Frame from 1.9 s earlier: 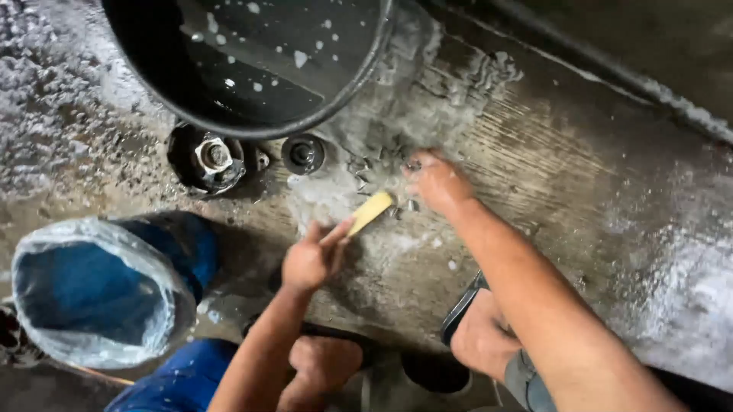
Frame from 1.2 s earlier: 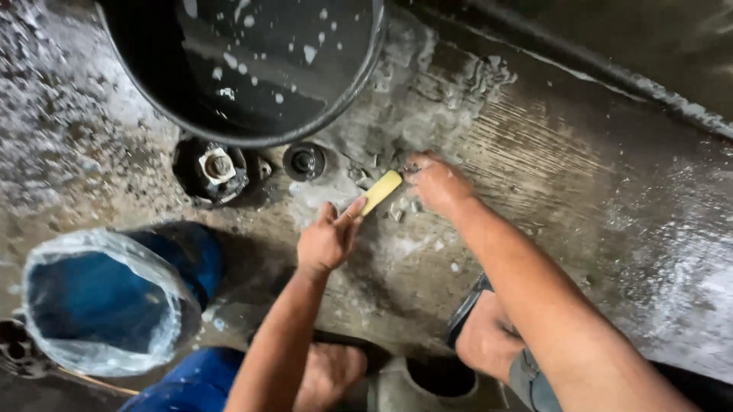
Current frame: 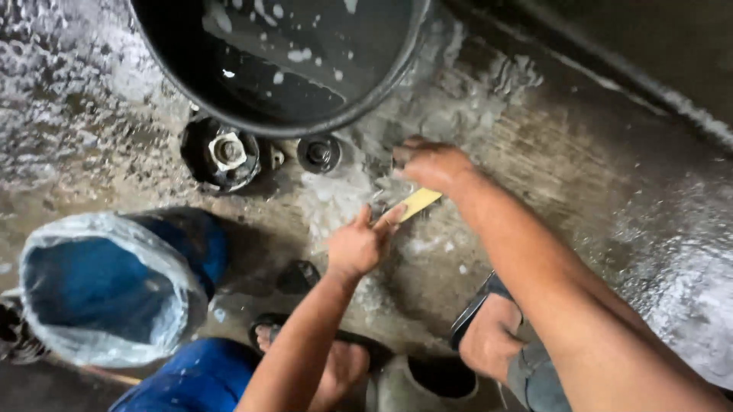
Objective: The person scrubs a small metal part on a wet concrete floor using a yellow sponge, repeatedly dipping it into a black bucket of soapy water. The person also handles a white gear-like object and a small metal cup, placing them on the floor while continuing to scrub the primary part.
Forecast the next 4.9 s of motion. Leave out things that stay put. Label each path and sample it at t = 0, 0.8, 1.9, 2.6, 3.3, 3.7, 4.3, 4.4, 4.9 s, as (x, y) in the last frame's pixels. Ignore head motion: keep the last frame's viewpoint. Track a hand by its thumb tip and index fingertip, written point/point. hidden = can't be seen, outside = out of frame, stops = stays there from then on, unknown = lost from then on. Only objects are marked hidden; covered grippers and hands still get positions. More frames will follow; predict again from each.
yellow wooden-handled brush: (399, 213) (363, 215) (323, 232) stops
white gear-like fan wheel: (395, 177) (395, 177) (404, 191) (410, 155) (433, 146) (414, 129) (444, 123) (469, 111) (424, 97)
left hand: (393, 232)/(403, 208) (344, 234)/(356, 209) (303, 67)/(309, 62) (307, 51)/(305, 60) (306, 57)/(295, 65) (411, 97)/(394, 88) (415, 43)/(422, 60) (374, 25)/(374, 42) (426, 32)/(415, 48)
right hand: (394, 174)/(408, 168) (398, 172)/(408, 170) (406, 241)/(393, 170) (457, 138)/(420, 145) (498, 98)/(448, 127) (433, 104)/(427, 102) (439, 107)/(421, 118) (453, 113)/(421, 115) (454, 78)/(433, 75)

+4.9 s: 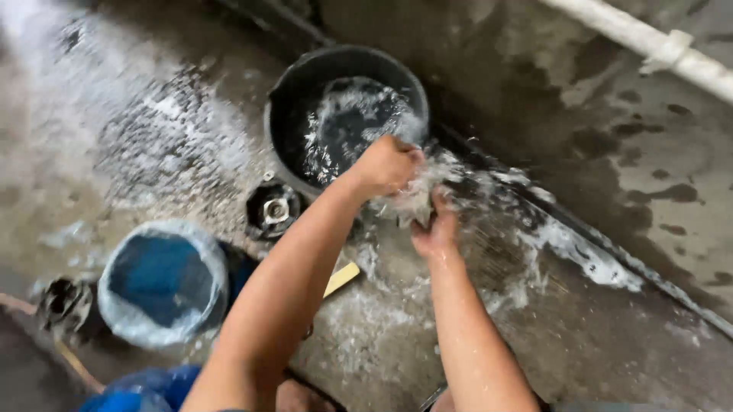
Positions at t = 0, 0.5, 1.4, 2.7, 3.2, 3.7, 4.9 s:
yellow wooden-handled brush: (334, 282) (334, 282) (334, 282) (334, 282) (323, 295) (137, 297) (240, 316)
white gear-like fan wheel: (419, 197) (271, 161) (58, 306) stops
dark round metal housing cover: (274, 209) (274, 209) (274, 209) (331, 274) (402, 304) (381, 312) (403, 301)
left hand: (420, 159)/(414, 166) (237, 176)/(234, 160) (29, 316)/(31, 315) (172, 306)/(170, 303) (317, 307)/(320, 286) (131, 303)/(128, 292) (212, 327)/(223, 315)
right hand: (435, 187)/(425, 184) (367, 206)/(382, 136) (381, 340)/(398, 317) (345, 265)/(347, 263) (419, 294)/(423, 299) (386, 291)/(395, 294) (420, 284)/(422, 290)

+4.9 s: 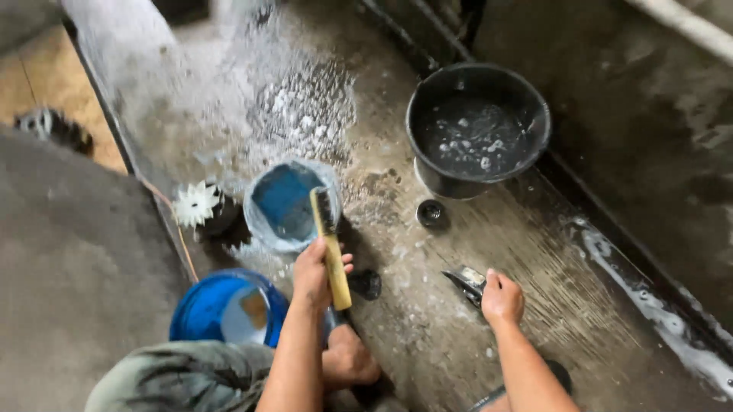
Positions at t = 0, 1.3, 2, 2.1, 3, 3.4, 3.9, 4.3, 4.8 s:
yellow wooden-handled brush: (331, 250) (447, 286) (460, 287) (468, 301) (426, 291) (436, 301) (413, 278) (407, 278) (417, 275)
dark round metal housing cover: (467, 285) (474, 292) (479, 294) (464, 286) (435, 271) (430, 276) (434, 276) (428, 277) (442, 266)
left hand: (321, 241)/(326, 239) (449, 287)/(447, 277) (458, 292)/(452, 282) (461, 298)/(458, 295) (429, 305)/(416, 287) (433, 309)/(423, 295) (420, 290)/(411, 278) stops
right hand: (491, 271)/(487, 281) (502, 284)/(490, 282) (499, 284)/(487, 282) (496, 280)/(486, 280) (443, 270)/(446, 290) (447, 270)/(448, 286) (444, 272)/(447, 291) (443, 270)/(449, 288) (450, 256)/(459, 273)

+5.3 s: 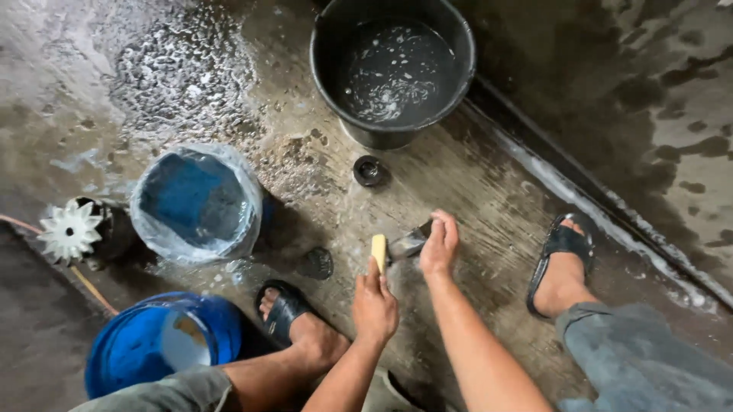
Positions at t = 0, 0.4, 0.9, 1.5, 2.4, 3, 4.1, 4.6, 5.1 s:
yellow wooden-handled brush: (378, 265) (415, 233) (428, 226) (403, 266) (404, 247) (413, 269) hidden hidden (421, 277)
dark round metal housing cover: (409, 243) (429, 238) (429, 240) (420, 232) (420, 233) (413, 236) hidden hidden hidden
left hand: (383, 280)/(373, 259) (420, 242)/(418, 227) (424, 243)/(427, 226) (402, 283)/(406, 261) (410, 256)/(402, 242) (418, 278)/(408, 257) unknown
right hand: (441, 223)/(433, 216) (438, 218)/(429, 213) (439, 216)/(424, 208) (438, 211)/(422, 205) (436, 218)/(423, 234) (431, 239)/(421, 226) unknown

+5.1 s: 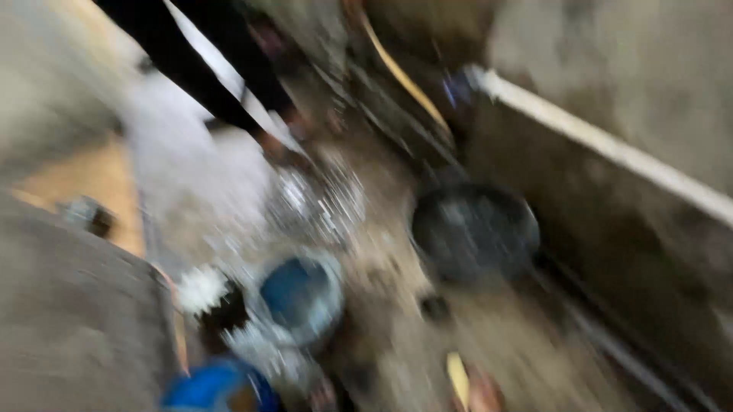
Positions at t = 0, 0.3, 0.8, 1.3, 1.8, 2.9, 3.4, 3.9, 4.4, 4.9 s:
yellow wooden-handled brush: (459, 380) (454, 372) (443, 348) (418, 329) (450, 366) (445, 371) (448, 370) (424, 328) (446, 348) (439, 365)
dark round metal housing cover: hidden (447, 336) (450, 346) (440, 350) (440, 338) (444, 332) (449, 336) (448, 352) (445, 338) (455, 343)
left hand: (419, 278)/(421, 291) (458, 394)/(445, 373) (442, 361)/(443, 342) (419, 335)/(417, 331) (452, 387)/(452, 359) (452, 394)/(440, 368) (452, 395)/(449, 369) (430, 342)/(422, 323) (453, 361)/(447, 345) (441, 386)/(439, 361)
right hand: (456, 398)/(468, 360) (462, 343)/(454, 328) (468, 339)/(459, 336) (464, 330)/(443, 334) (475, 326)/(450, 331) (460, 338)/(453, 330) (460, 339)/(455, 327) (457, 343)/(447, 329) (462, 338)/(459, 343) (471, 330)/(464, 329)

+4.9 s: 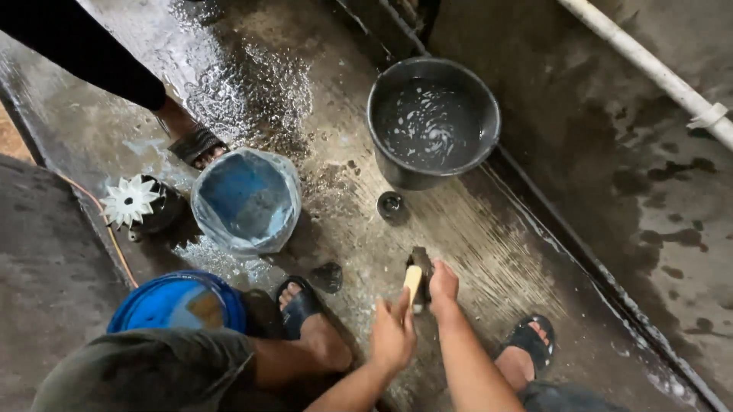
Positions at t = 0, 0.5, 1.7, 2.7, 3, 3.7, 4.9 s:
yellow wooden-handled brush: (408, 294) (391, 302) (390, 312) (274, 218) (302, 233) (371, 267) (413, 276)
dark round metal housing cover: (420, 272) (427, 287) (419, 286) (418, 275) (419, 277) (431, 289) (440, 274)
left hand: (410, 312)/(408, 290) (396, 312)/(387, 297) (395, 319)/(385, 306) (288, 225)/(266, 217) (263, 216)/(262, 221) (373, 277)/(376, 273) (415, 294)/(418, 273)
right hand: (436, 261)/(430, 260) (435, 273)/(464, 276) (412, 292)/(439, 288) (419, 264)/(435, 258) (434, 256)/(432, 257) (452, 244)/(456, 268) (424, 301)/(463, 261)

